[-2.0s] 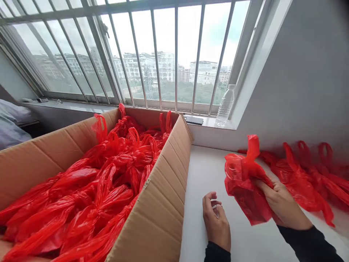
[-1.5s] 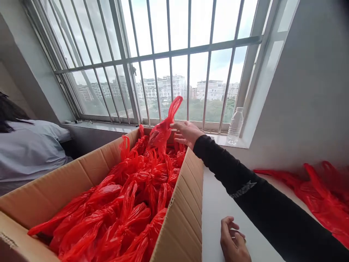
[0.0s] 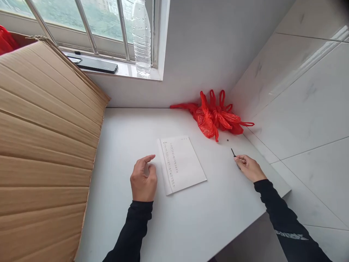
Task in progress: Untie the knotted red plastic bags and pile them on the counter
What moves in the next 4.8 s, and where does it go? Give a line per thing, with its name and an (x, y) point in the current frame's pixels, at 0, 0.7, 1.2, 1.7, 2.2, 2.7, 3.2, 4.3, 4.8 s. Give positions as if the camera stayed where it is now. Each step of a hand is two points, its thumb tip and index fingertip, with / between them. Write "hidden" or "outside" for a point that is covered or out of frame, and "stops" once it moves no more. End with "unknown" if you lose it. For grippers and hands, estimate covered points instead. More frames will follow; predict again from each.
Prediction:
black and clear pen: (236, 160) (191, 159) (199, 167) (198, 168) (197, 168) (198, 169) (198, 167) (198, 167) (207, 166)
pen cap: (228, 143) (175, 162) (166, 152) stops
left hand: (152, 166)/(155, 158) (177, 169)/(177, 173) (158, 157)/(159, 169) (160, 157)/(162, 169) stops
right hand: (234, 159)/(236, 161) (192, 157)/(181, 165) (187, 172)/(183, 170) (185, 173)/(183, 174) (185, 173)/(181, 174) (186, 174)/(182, 174) (186, 173)/(183, 173) (187, 173)/(184, 174) (195, 165)/(193, 165)

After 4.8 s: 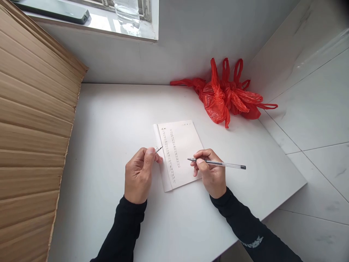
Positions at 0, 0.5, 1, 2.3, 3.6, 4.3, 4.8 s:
black and clear pen: (216, 164) (212, 158) (198, 153) (245, 149) (254, 148) stops
pen cap: (159, 150) (171, 153) (175, 158) (247, 136) (254, 138) stops
knotted red plastic bag: (215, 102) (215, 102) (215, 102) (215, 102) (213, 102) (127, 158) (159, 161)
left hand: (154, 149)/(157, 163) (169, 160)/(169, 155) (173, 165)/(175, 159) (159, 155)/(157, 146) (133, 156)/(139, 148) (112, 154)/(134, 147) (158, 162)/(157, 146)
right hand: (199, 159)/(196, 159) (203, 156)/(195, 154) (211, 149)/(194, 150) (238, 140)/(244, 148) (218, 115)/(227, 102) (183, 135)/(166, 144) (174, 147)/(167, 144)

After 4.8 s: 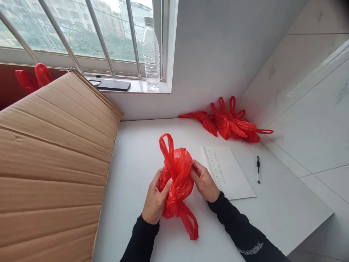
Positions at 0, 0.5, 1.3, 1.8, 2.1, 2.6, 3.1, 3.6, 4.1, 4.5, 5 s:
knotted red plastic bag: (176, 180) (180, 189) (179, 183) (176, 182) (173, 181) (172, 181) (168, 178) (171, 175) (159, 170) (163, 172) (164, 172)
left hand: (175, 181)/(174, 169) (178, 181)/(175, 168) (180, 182)/(177, 168) (179, 181)/(175, 170) (174, 178)/(171, 169) (173, 177)/(168, 168) (169, 177)/(166, 167) (173, 183)/(169, 166) (161, 179)/(154, 163) (166, 183)/(158, 161) (167, 182)/(158, 161)
right hand: (187, 169)/(181, 166) (187, 169)/(182, 170) (192, 165)/(188, 163) (187, 169)/(185, 162) (182, 177)/(179, 166) (182, 175)/(180, 165) (182, 176)/(178, 168) (185, 171)/(184, 176) (175, 187)/(171, 176) (180, 179)/(177, 177) (177, 185)/(176, 181)

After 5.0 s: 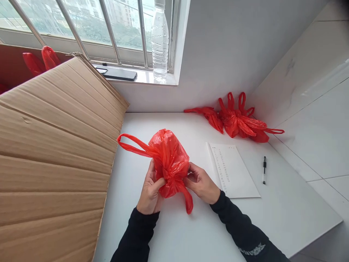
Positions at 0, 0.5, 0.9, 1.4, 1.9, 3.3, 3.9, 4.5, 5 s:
knotted red plastic bag: (170, 163) (171, 159) (172, 166) (168, 161) (169, 161) (168, 165) (171, 163) (166, 163) (167, 171)
left hand: (172, 173)/(163, 152) (174, 175)/(164, 152) (175, 175)/(165, 156) (169, 169)/(163, 155) (175, 174)/(164, 155) (172, 170)/(166, 156) (171, 172)/(167, 154) (162, 166)/(157, 151) (151, 163)/(158, 155)
right hand: (181, 178)/(180, 174) (186, 170)/(183, 164) (184, 173)/(180, 173) (180, 182)/(181, 175) (180, 180)/(183, 173) (178, 188)/(178, 181) (179, 182)/(182, 185) (178, 186)/(177, 187) (208, 157)/(197, 154)

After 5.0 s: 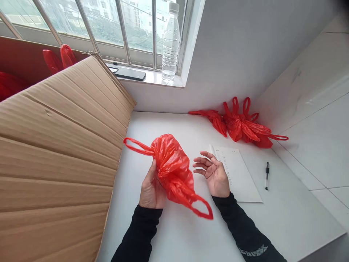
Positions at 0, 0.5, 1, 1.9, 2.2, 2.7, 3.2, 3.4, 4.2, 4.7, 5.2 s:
knotted red plastic bag: (172, 168) (185, 175) (182, 173) (179, 169) (177, 166) (179, 166) (179, 163) (178, 165) (177, 163) (174, 163) (169, 161)
left hand: (157, 160)/(164, 152) (179, 166)/(179, 156) (175, 164)/(176, 156) (176, 165)/(171, 155) (172, 166)/(170, 153) (181, 175)/(176, 156) (182, 173)/(174, 154) (182, 172)/(176, 156) (183, 173)/(174, 154) (176, 167)/(168, 155) (169, 166)/(160, 150)
right hand: (213, 157)/(202, 153) (197, 164)/(191, 157) (196, 166)/(192, 156) (195, 163)/(189, 156) (190, 171)/(189, 155) (189, 170)/(189, 156) (190, 171)/(191, 154) (192, 167)/(191, 156) (187, 174)/(189, 154) (186, 178)/(188, 153) (190, 173)/(187, 153)

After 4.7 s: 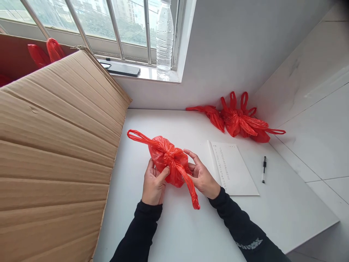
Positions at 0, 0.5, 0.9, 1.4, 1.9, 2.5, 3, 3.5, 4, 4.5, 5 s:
knotted red plastic bag: (170, 161) (165, 159) (166, 158) (167, 158) (167, 158) (172, 166) (183, 173) (179, 161) (149, 128) (139, 124) (139, 124)
small knotted red plastic bag: (215, 116) (215, 116) (215, 116) (215, 116) (215, 116) (215, 116) (215, 116) (215, 116) (215, 116) (201, 111) (178, 133)
left hand: (172, 165)/(163, 153) (165, 164)/(155, 149) (169, 166)/(159, 148) (169, 166)/(159, 149) (168, 170)/(158, 152) (163, 181)/(157, 160) (173, 195)/(172, 167) (147, 176)/(165, 162) (165, 175)/(169, 166) (166, 167)/(170, 159) (154, 161)/(160, 154)
right hand: (182, 175)/(184, 151) (186, 170)/(183, 151) (180, 186)/(182, 154) (180, 184)/(179, 159) (178, 183)/(175, 173) (199, 165)/(194, 156) unknown

